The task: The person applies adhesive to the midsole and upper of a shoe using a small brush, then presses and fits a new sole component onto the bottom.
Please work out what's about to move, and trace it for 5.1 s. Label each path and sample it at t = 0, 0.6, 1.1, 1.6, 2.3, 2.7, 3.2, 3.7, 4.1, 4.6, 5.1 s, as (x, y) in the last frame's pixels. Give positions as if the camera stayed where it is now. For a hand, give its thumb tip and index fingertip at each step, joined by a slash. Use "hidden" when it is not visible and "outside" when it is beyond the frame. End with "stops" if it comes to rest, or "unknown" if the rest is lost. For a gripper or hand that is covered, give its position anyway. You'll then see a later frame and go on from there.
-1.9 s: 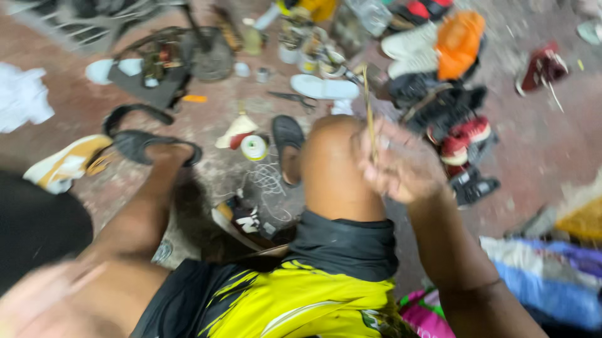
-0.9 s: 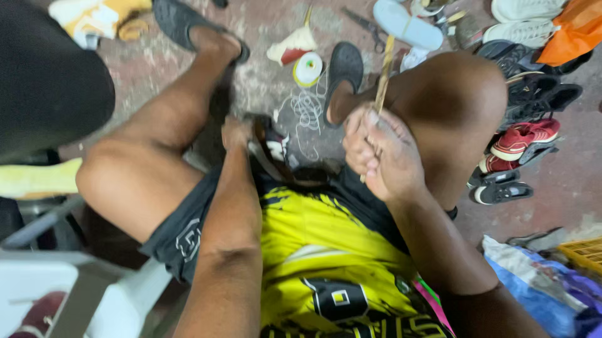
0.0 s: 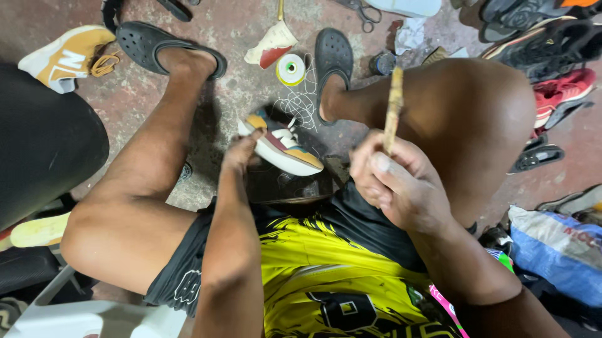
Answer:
multicolored sneaker: (281, 143) (285, 183) (301, 177) (281, 137) (239, 138) (283, 163) (283, 209) (271, 167) (274, 164) (243, 150) (245, 151)
wooden glue stick: (392, 113) (292, 141) (296, 122) (339, 118) (356, 113) (334, 140) (316, 133) (302, 153) (289, 143) (290, 162) (283, 147)
left hand: (263, 130)/(243, 135) (240, 169)/(234, 127) (238, 159)/(256, 124) (285, 170)/(288, 149) (244, 169)/(252, 160) (247, 234)/(196, 210) (290, 207)/(289, 171) (255, 157)/(261, 138) (269, 175)/(261, 142) (235, 166)/(205, 131) (236, 170)/(220, 139)
right hand: (376, 161)/(362, 173) (270, 192)/(292, 163) (278, 172)/(291, 160) (288, 143)/(307, 115) (309, 156)/(310, 120) (297, 174)/(298, 134) (300, 172)/(299, 156) (283, 183)/(278, 139) (282, 179)/(278, 136) (278, 183)/(270, 147) (280, 182)/(270, 151)

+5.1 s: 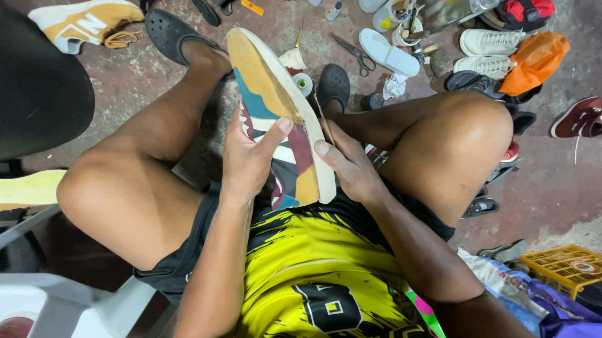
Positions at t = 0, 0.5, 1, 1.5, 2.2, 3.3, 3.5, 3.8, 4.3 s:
multicolored sneaker: (282, 120) (281, 115) (283, 113) (252, 108) (292, 130) (258, 160) (263, 155) (268, 161) (270, 160)
wooden glue stick: (324, 120) (324, 122) (324, 119) (331, 107) (336, 100) (338, 138) (343, 131) (350, 130) (348, 126)
left hand: (290, 122)/(278, 95) (291, 118)/(267, 82) (291, 135)/(284, 120) (260, 127)/(251, 109) (296, 149)/(291, 132) (265, 175)/(279, 170) (265, 176)/(285, 167) (272, 184)/(292, 168) (276, 181)/(288, 166)
right hand: (318, 146)/(305, 125) (316, 147)/(304, 121) (316, 140)/(306, 116) (326, 130)/(312, 114) (330, 127)/(316, 98) (328, 194)/(308, 140) (338, 192)/(312, 140) (345, 193)/(319, 136) (349, 187)/(314, 140)

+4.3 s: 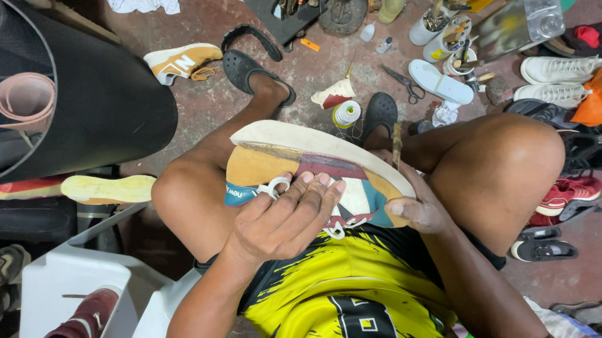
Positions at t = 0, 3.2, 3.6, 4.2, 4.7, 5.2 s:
multicolored sneaker: (318, 176) (314, 82) (315, 91) (319, 112) (437, 114) (476, 148)
wooden glue stick: (396, 148) hidden hidden outside outside outside
metal bulldog clip: hidden hidden hidden (558, 141) (569, 175) (525, 150)
left hand: (321, 195)/(334, 182) (311, 90)/(307, 91) (311, 92)/(307, 94) (313, 103)/(308, 111) (388, 158)/(378, 133) (434, 199)/(447, 127)

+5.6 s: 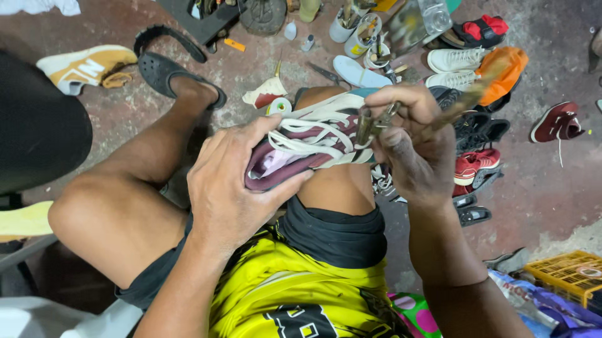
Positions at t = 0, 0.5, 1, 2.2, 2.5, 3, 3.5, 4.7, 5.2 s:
multicolored sneaker: (315, 139) (332, 129) (329, 131) (320, 108) (319, 92) (290, 100) (259, 137) (243, 156) (229, 161)
wooden glue stick: (461, 101) (580, 109) (412, 166) (444, 131) (452, 122) (334, 101) (300, 119) (373, 94) (470, 121)
metal bulldog clip: (374, 125) (405, 119) (386, 134) (309, 53) (277, 44) (254, 64) (215, 145) (208, 135) hidden
left hand: (306, 175)/(277, 115) (305, 152)/(284, 111) (307, 164)/(301, 127) (269, 117)/(244, 82) (257, 112)/(235, 84) (225, 119)/(218, 106) (226, 152)/(181, 98) (240, 132)/(220, 118) (220, 135)/(211, 136)
right hand: (397, 132)/(381, 103) (400, 149)/(431, 94) (419, 154)/(413, 125) (471, 143)/(476, 95) (391, 138)/(393, 110) (321, 121)/(324, 104) (280, 156)/(286, 106) (358, 119)/(337, 129) (455, 137)/(465, 110)

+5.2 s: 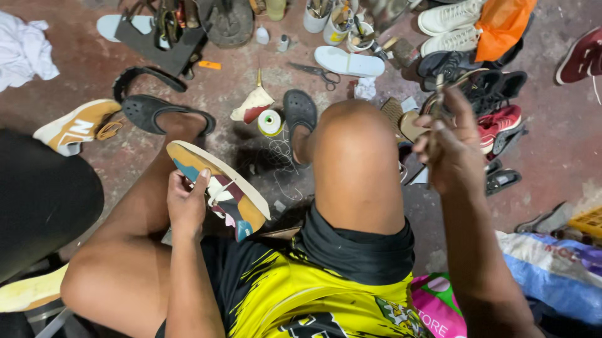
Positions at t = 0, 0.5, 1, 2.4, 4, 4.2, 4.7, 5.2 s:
multicolored sneaker: (221, 190) (250, 174) (242, 168) (253, 180) (253, 180) (253, 180) (253, 180) hidden
wooden glue stick: (435, 127) (387, 132) (377, 95) (363, 62) (356, 89) (356, 89) (356, 89) hidden
small glass glue jar: hidden (355, 102) (355, 102) (295, 120) (283, 90) (288, 75) (357, 135) (256, 189)
large rectangular metal can: (388, 11) hidden hidden hidden outside outside (588, 109) (479, 221)
left hand: (205, 170)/(197, 172) (248, 162)/(226, 158) (247, 166)/(225, 158) (316, 131)/(308, 110) (303, 97)/(280, 70) (303, 88)/(280, 49) (349, 162)/(347, 102) (252, 211)/(240, 169)
right hand: (438, 125)/(446, 90) (393, 131)/(383, 127) (366, 113)/(370, 103) (362, 84)/(363, 82) outside outside (485, 112)/outside (502, 253)/(511, 93)

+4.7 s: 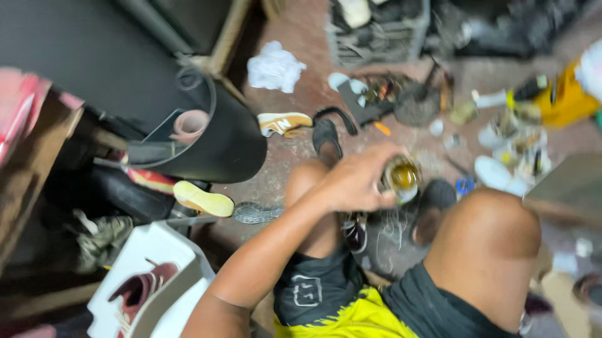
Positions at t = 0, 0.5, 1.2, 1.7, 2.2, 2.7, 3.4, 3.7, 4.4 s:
small glass glue jar: (401, 178) (310, 198) (311, 194) (308, 195) stops
large rectangular metal can: (569, 188) (484, 242) (454, 187) (402, 181) (389, 172) (373, 173) (370, 176) (381, 174) (378, 172)
small white rolled stopper: hidden hidden hidden (315, 180) (252, 157) (262, 160) (265, 157) (272, 157) (273, 160)
left hand: (391, 195)/(400, 151) (302, 214)/(306, 179) (303, 212)/(313, 168) (320, 186)/(323, 165) (246, 158)/(258, 158) (254, 159)/(267, 160) (264, 156)/(273, 153) (269, 159)/(280, 158) (271, 160)/(279, 156)
right hand: (497, 170)/(544, 55) (499, 278)/(513, 159) (429, 252)/(428, 145) (436, 229)/(426, 121) (426, 212)/(385, 110) (405, 213)/(354, 113) (390, 212)/(357, 117) (412, 214)/(365, 120) (406, 206)/(360, 121)

